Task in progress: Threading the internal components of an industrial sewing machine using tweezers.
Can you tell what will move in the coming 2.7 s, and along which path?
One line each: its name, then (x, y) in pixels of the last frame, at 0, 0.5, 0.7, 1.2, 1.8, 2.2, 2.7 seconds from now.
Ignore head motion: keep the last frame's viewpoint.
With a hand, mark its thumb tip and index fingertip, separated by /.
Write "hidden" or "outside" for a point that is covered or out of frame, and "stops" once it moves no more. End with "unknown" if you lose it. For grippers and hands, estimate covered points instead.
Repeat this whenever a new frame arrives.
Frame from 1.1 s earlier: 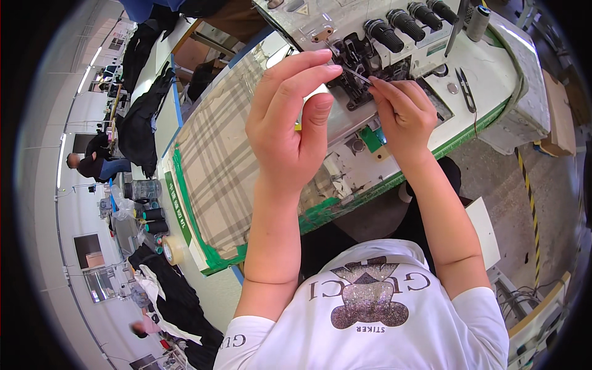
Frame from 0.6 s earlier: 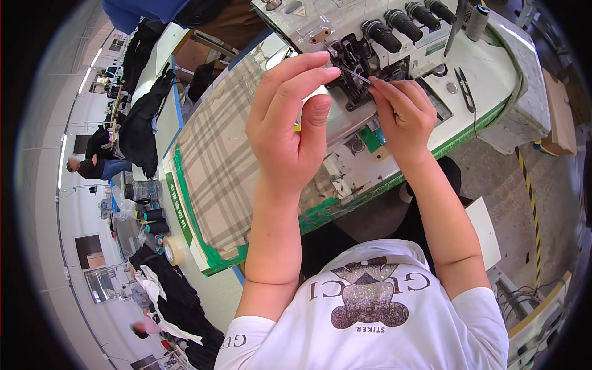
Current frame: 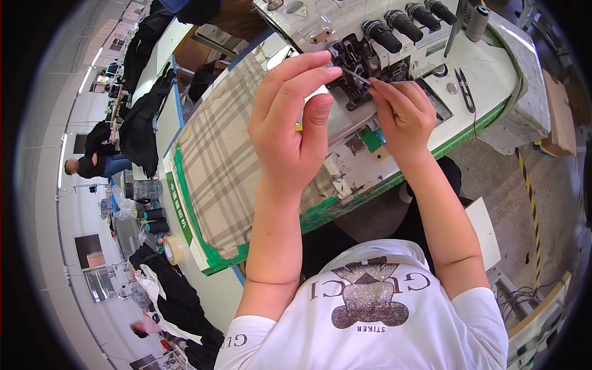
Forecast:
metal tweezers: (364, 80) (364, 80) (365, 80) (365, 82) (368, 87) (375, 140) (386, 193)
left hand: (333, 86)/(336, 71) (334, 87)/(336, 72) (334, 86)/(335, 71) (333, 87)/(334, 71) (331, 86)/(334, 71) (334, 104)/(343, 92) (356, 167)/(360, 165)
right hand: (375, 89)/(375, 81) (376, 90)/(377, 81) (377, 89)/(377, 81) (376, 91)/(376, 82) (378, 98)/(380, 89) (389, 148)/(389, 139) (394, 194)/(395, 187)

